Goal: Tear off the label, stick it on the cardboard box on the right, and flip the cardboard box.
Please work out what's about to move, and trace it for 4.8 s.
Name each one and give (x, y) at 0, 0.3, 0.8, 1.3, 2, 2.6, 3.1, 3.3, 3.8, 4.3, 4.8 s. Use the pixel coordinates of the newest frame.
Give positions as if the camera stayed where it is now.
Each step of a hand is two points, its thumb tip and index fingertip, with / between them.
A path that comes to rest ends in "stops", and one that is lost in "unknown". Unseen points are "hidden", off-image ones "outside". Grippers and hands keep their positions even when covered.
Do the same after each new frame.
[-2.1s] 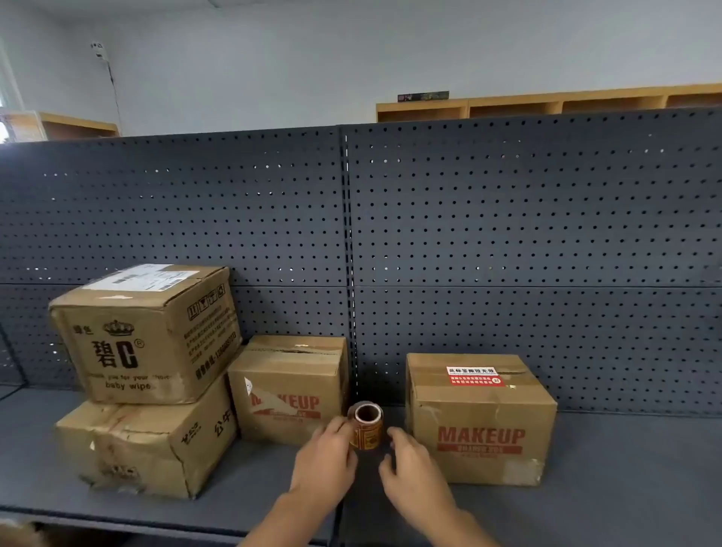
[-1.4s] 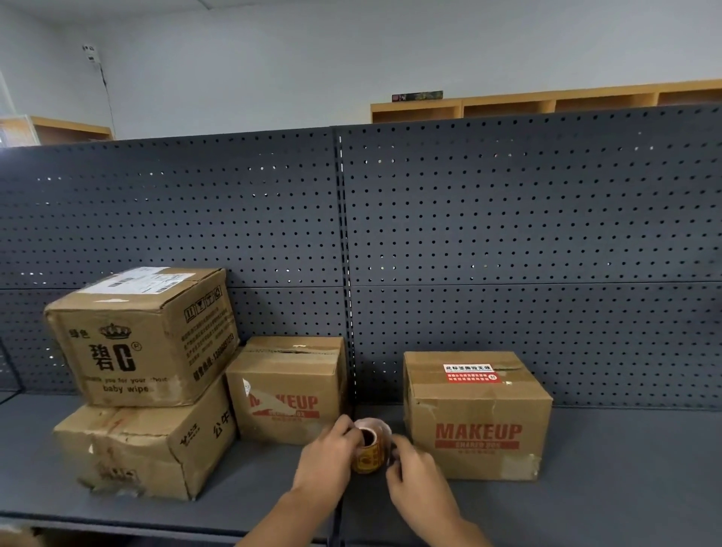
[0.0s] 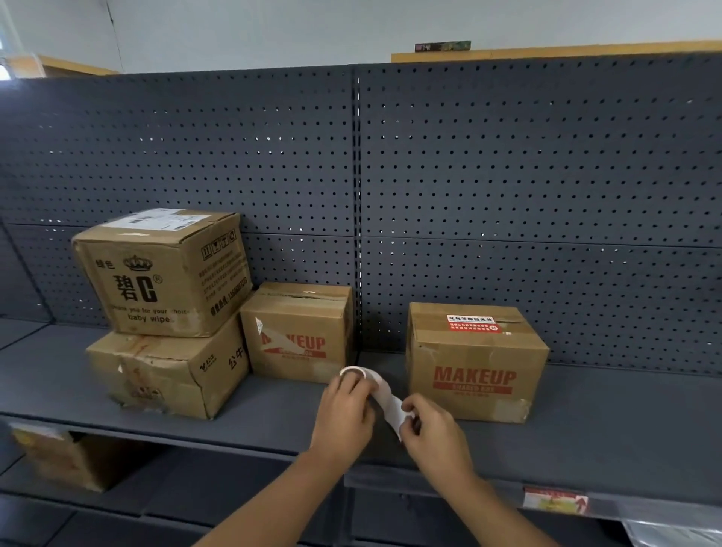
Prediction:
yellow and red fragile label: hidden hidden hidden hidden hidden (379, 396) (392, 403) (403, 400) (409, 395) (395, 398) (390, 396)
left hand: (366, 407)/(377, 391) (389, 408)/(403, 408) (373, 410)/(376, 407) (374, 408)/(381, 407) (382, 399)/(387, 396) (370, 401)/(369, 395) (364, 406)/(369, 397) (354, 404)/(353, 392) (417, 409)/(410, 382) (384, 398)/(379, 379) (376, 398)/(369, 391)
right hand: (407, 422)/(404, 417) (394, 424)/(388, 408) (379, 419)/(372, 407) (383, 407)/(378, 402) (390, 395)/(385, 398) (390, 396)/(391, 400) (408, 403)/(397, 398) (422, 400)/(411, 396) (418, 395)/(411, 362) (417, 391)/(412, 381) (399, 397)/(395, 383)

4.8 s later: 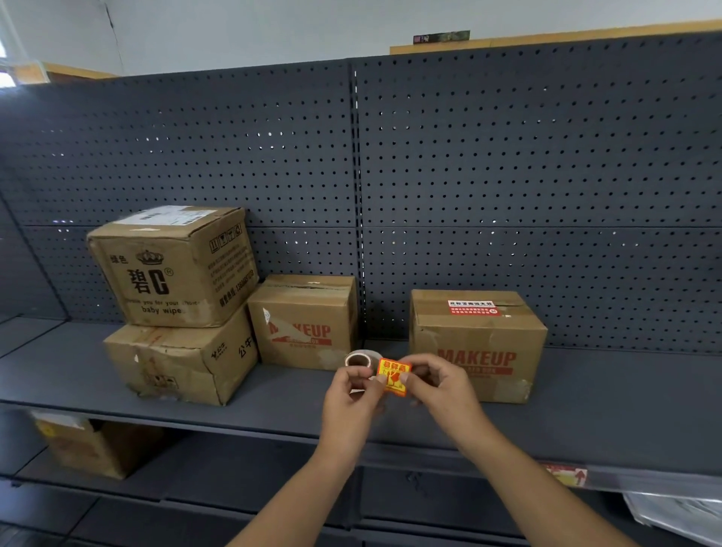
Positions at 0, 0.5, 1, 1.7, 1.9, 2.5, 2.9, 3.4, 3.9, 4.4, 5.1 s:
MAKEUP cardboard box with red and white seal: (476, 345) (476, 345) (476, 345) (480, 343) (476, 335) (461, 364) stops
yellow and red fragile label: (394, 377) (413, 383) (517, 355) (535, 366) (530, 331) (529, 330) (522, 315) (513, 329) (505, 351) (507, 354) (501, 356)
left hand: (380, 379)/(374, 373) (401, 381)/(401, 383) (423, 362)/(411, 339) (434, 345)/(429, 331) (422, 323)/(416, 313) (421, 330)/(405, 341) (468, 313)/(474, 309) (498, 324)/(496, 321) (494, 340)/(481, 325) (497, 344)/(490, 327) (490, 343)/(487, 335)
right hand: (402, 378)/(398, 365) (420, 386)/(427, 363) (526, 364)/(527, 361) (541, 367)/(541, 367) (535, 336)/(538, 332) (528, 331)/(526, 328) (526, 317)/(532, 313) (522, 328)/(538, 309) (511, 351)/(527, 344) (511, 355)/(525, 348) (509, 342)/(518, 353)

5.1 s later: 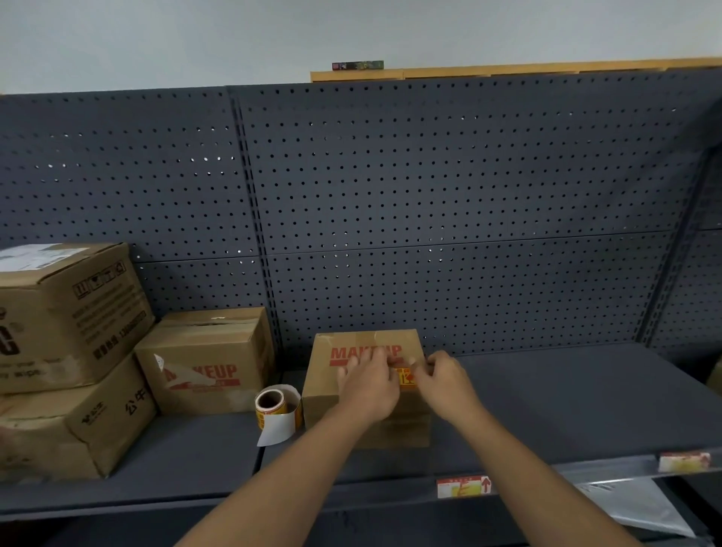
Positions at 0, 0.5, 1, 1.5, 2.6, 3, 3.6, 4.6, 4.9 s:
left hand: (395, 363)/(393, 356) (393, 361)/(395, 353) (395, 355)/(394, 355) (399, 363)/(397, 357) (405, 357)/(399, 361) (395, 356)/(393, 358) (335, 367)/(314, 352) (315, 336)/(318, 324) (350, 322)/(341, 310)
right hand: (413, 360)/(423, 369) (423, 364)/(419, 382) (421, 360)/(417, 382) (409, 365)/(410, 376) (419, 364)/(415, 388) (419, 360)/(423, 389) (410, 378)/(400, 378) (380, 331)/(383, 318) (398, 371)/(409, 352)

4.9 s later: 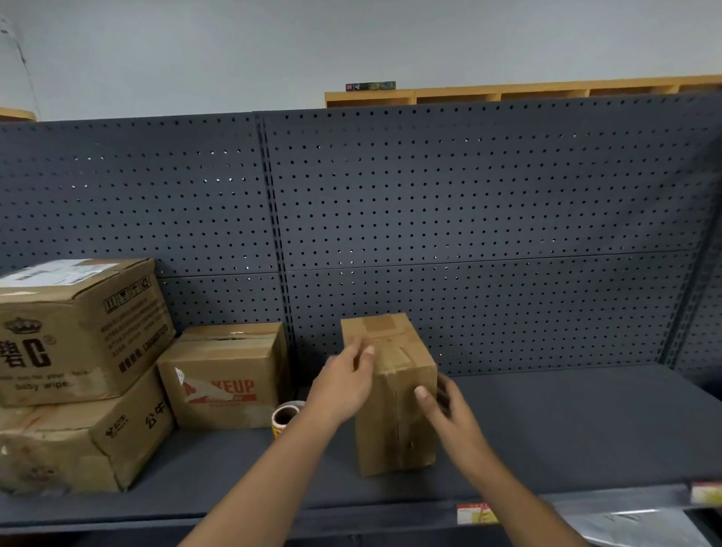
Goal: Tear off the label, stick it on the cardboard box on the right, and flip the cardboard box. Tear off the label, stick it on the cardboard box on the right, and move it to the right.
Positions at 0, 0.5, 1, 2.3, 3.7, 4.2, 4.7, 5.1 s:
yellow and red fragile label: hidden hidden hidden hidden (317, 443) (323, 414) (330, 424) (357, 423)
left hand: (369, 339)/(359, 327) (330, 361)/(337, 350) (309, 436)/(315, 415) (295, 453)/(301, 447) (278, 454)/(286, 440) (321, 416)/(331, 422) (311, 425)/(317, 429) (343, 425)/(343, 429)
right hand: (418, 391)/(427, 370) (412, 394)/(424, 362) (384, 426)/(394, 404) (297, 443)/(297, 456) (330, 441)/(331, 450) (328, 429)/(339, 440) (341, 417)/(338, 426) (364, 428)/(366, 412)

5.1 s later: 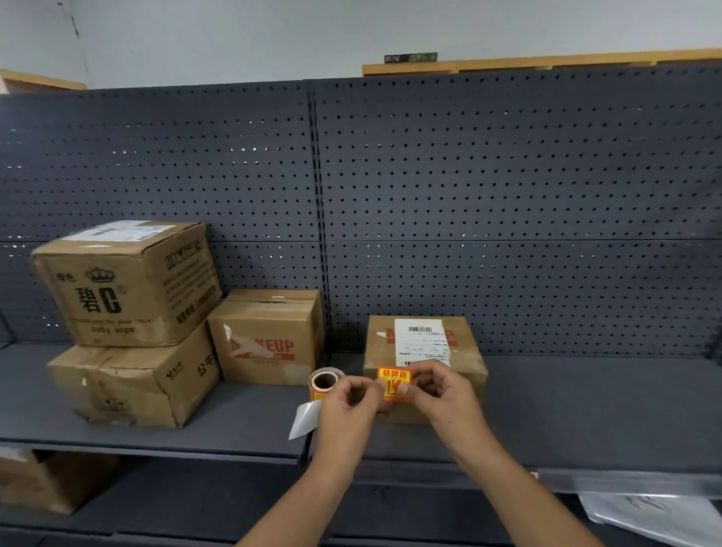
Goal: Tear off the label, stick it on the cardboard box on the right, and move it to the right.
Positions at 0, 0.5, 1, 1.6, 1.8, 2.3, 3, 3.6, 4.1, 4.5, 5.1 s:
MAKEUP cardboard box with red and white seal: (424, 368) (424, 368) (424, 368) (424, 368) (424, 368) (424, 368) (424, 368) (424, 368) (424, 368) (425, 350) (429, 369)
yellow and red fragile label: (394, 383) (466, 348) (466, 357) (466, 358) (467, 360) (463, 361) (463, 361) (463, 361) (463, 361) (466, 365) (468, 416)
left hand: (381, 384)/(380, 388) (461, 342)/(451, 353) (457, 349)/(449, 358) (451, 352)/(444, 347) (457, 344)/(447, 347) (450, 340)/(444, 342) (456, 345)/(445, 344) (450, 350)/(449, 343) (385, 328)/(358, 328) (399, 346)/(384, 346) (398, 365)/(368, 342)
right hand: (400, 389)/(403, 375) (474, 348)/(490, 321) (468, 360)/(480, 350) (465, 358)/(475, 351) (460, 349)/(479, 347) (484, 351)/(480, 364) (464, 349)/(470, 359) (476, 356)/(465, 364) (484, 328)/(477, 354) (469, 346)/(469, 337) (479, 386)/(487, 368)

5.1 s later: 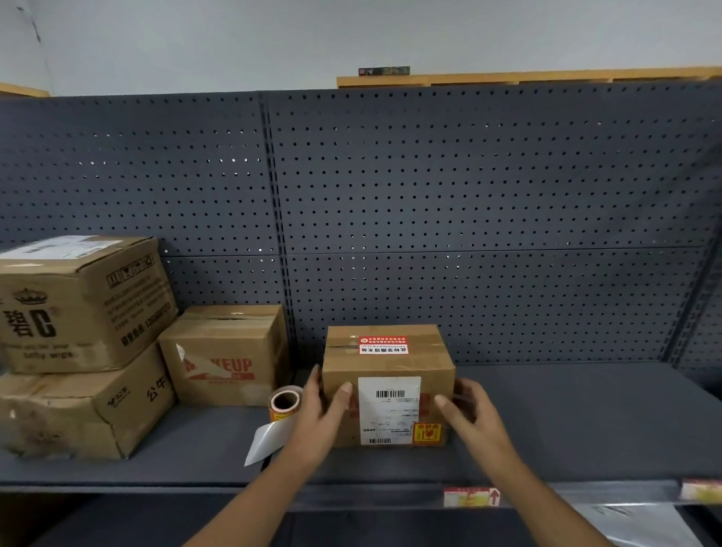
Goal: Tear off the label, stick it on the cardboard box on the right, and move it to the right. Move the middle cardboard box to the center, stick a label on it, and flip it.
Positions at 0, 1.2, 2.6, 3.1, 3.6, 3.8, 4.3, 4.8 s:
MAKEUP cardboard box with red and white seal: (387, 386) (498, 366) (584, 361) (590, 350) stops
yellow and red fragile label: (426, 433) (565, 405) (674, 380) (672, 383) (669, 387) (669, 387) hidden hidden
left hand: (354, 384)/(327, 359) (471, 323)/(475, 324) (575, 307)/(560, 315) (569, 325)/(557, 303) (448, 336)/(441, 308) (375, 339)/(371, 314) (188, 344)/(183, 328) (180, 321)/(151, 310)
right hand: (436, 401)/(447, 382) (573, 326)/(575, 332) (678, 305)/(681, 305) (636, 338)/(634, 313) (521, 340)/(523, 314) (457, 343)/(459, 318) (296, 344)/(304, 330) (258, 324)/(264, 334)

